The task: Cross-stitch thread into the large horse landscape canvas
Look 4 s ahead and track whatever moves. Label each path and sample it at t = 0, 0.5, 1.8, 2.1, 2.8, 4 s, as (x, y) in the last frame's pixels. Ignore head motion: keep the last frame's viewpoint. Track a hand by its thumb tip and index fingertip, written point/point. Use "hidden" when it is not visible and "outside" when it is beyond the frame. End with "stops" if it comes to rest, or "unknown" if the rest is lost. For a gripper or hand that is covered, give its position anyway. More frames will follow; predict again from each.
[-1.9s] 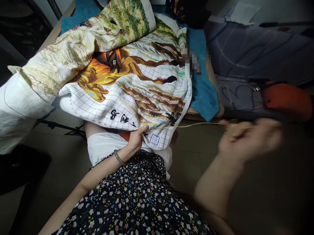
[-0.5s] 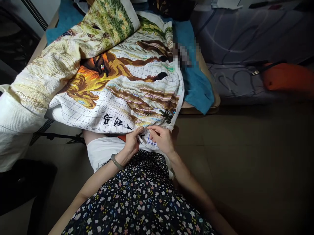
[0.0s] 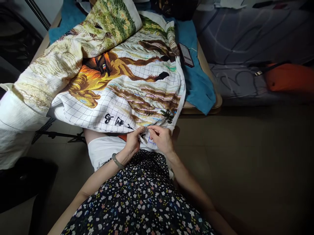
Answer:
needle with pale yellow thread: (147, 128) (145, 129) (235, 118) (246, 119) (146, 129) (144, 129)
left hand: (144, 127)/(141, 126) (145, 124)/(142, 126) (143, 125)/(139, 119) (143, 125)/(139, 120) (143, 125)/(140, 124) (144, 123)/(140, 123)
right hand: (150, 129)/(146, 128) (144, 130)/(146, 133) (246, 114)/(242, 116) (253, 118)/(245, 125) (148, 131)/(144, 129) (145, 130)/(143, 133)

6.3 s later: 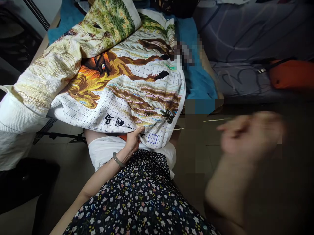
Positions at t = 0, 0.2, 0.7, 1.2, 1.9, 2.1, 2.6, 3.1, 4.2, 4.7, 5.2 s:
needle with pale yellow thread: (243, 117) (151, 129) (146, 129) (146, 128) (144, 129) (144, 129) (150, 124) (237, 121) (144, 128) stops
left hand: (144, 127)/(139, 121) (143, 127)/(141, 125) (142, 127)/(141, 126) (143, 127)/(141, 127) (144, 124)/(140, 125) (144, 124)/(140, 126) (143, 126)/(140, 122) (142, 125)/(137, 118) (142, 126)/(138, 123) stops
right hand: (226, 118)/(225, 121) (156, 130)/(152, 129) (148, 131)/(145, 129) (146, 130)/(144, 131) (144, 131)/(143, 135) (144, 130)/(145, 131) (154, 120)/(154, 122) (246, 119)/(237, 126) (146, 131)/(143, 130) (142, 131)/(142, 135) (144, 131)/(142, 135)

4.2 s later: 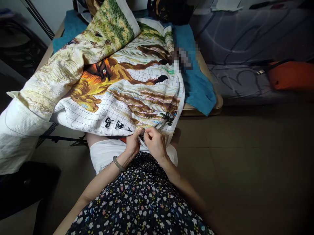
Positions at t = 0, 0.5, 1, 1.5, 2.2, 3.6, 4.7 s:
needle with pale yellow thread: (145, 130) (144, 132) (144, 132) (146, 128) (147, 127) (281, 119) (145, 130)
right hand: (146, 133)/(144, 132) (142, 133)/(143, 137) (144, 133)/(143, 137) (145, 132)/(144, 125) (146, 134)/(146, 126) (252, 118)/(228, 122) (146, 132)/(144, 133)

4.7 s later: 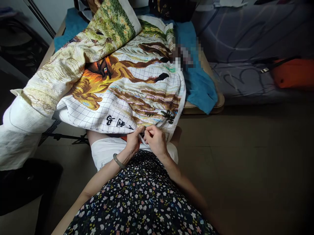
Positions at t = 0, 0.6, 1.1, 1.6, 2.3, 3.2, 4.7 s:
needle with pale yellow thread: (146, 129) (145, 130) (145, 125) (241, 116) (146, 128) (145, 127) (232, 120)
left hand: (143, 126)/(141, 124) (144, 124)/(140, 123) (144, 126)/(142, 124) (142, 126)/(136, 118) (142, 126)/(139, 124) (143, 125)/(141, 125) (141, 125)/(136, 119)
right hand: (146, 130)/(144, 131) (144, 131)/(144, 133) (151, 123)/(150, 124) (213, 118)/(211, 123) (148, 130)/(144, 129) (145, 129)/(144, 132) (244, 111)/(231, 123)

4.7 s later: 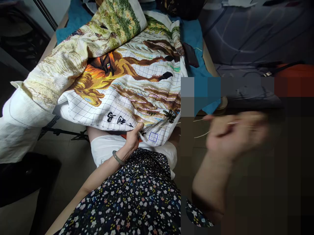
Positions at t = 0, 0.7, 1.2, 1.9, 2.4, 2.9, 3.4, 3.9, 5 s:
needle with pale yellow thread: (238, 122) (147, 128) (146, 126) (146, 127) (146, 123) (147, 125) (147, 127) stops
left hand: (143, 124)/(138, 117) (143, 125)/(138, 120) (144, 124)/(142, 123) (144, 123)/(141, 120) (145, 124)/(143, 123) (143, 124)/(138, 116) (142, 124)/(139, 121) stops
right hand: (253, 113)/(237, 125) (149, 129)/(145, 128) (146, 128)/(146, 130) (145, 129)/(144, 131) (149, 122)/(149, 123) unknown

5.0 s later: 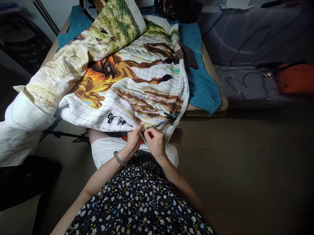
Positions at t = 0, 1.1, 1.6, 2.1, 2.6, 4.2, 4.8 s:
needle with pale yellow thread: (145, 130) hidden (147, 130) (146, 129) (145, 130) (240, 112) (146, 130)

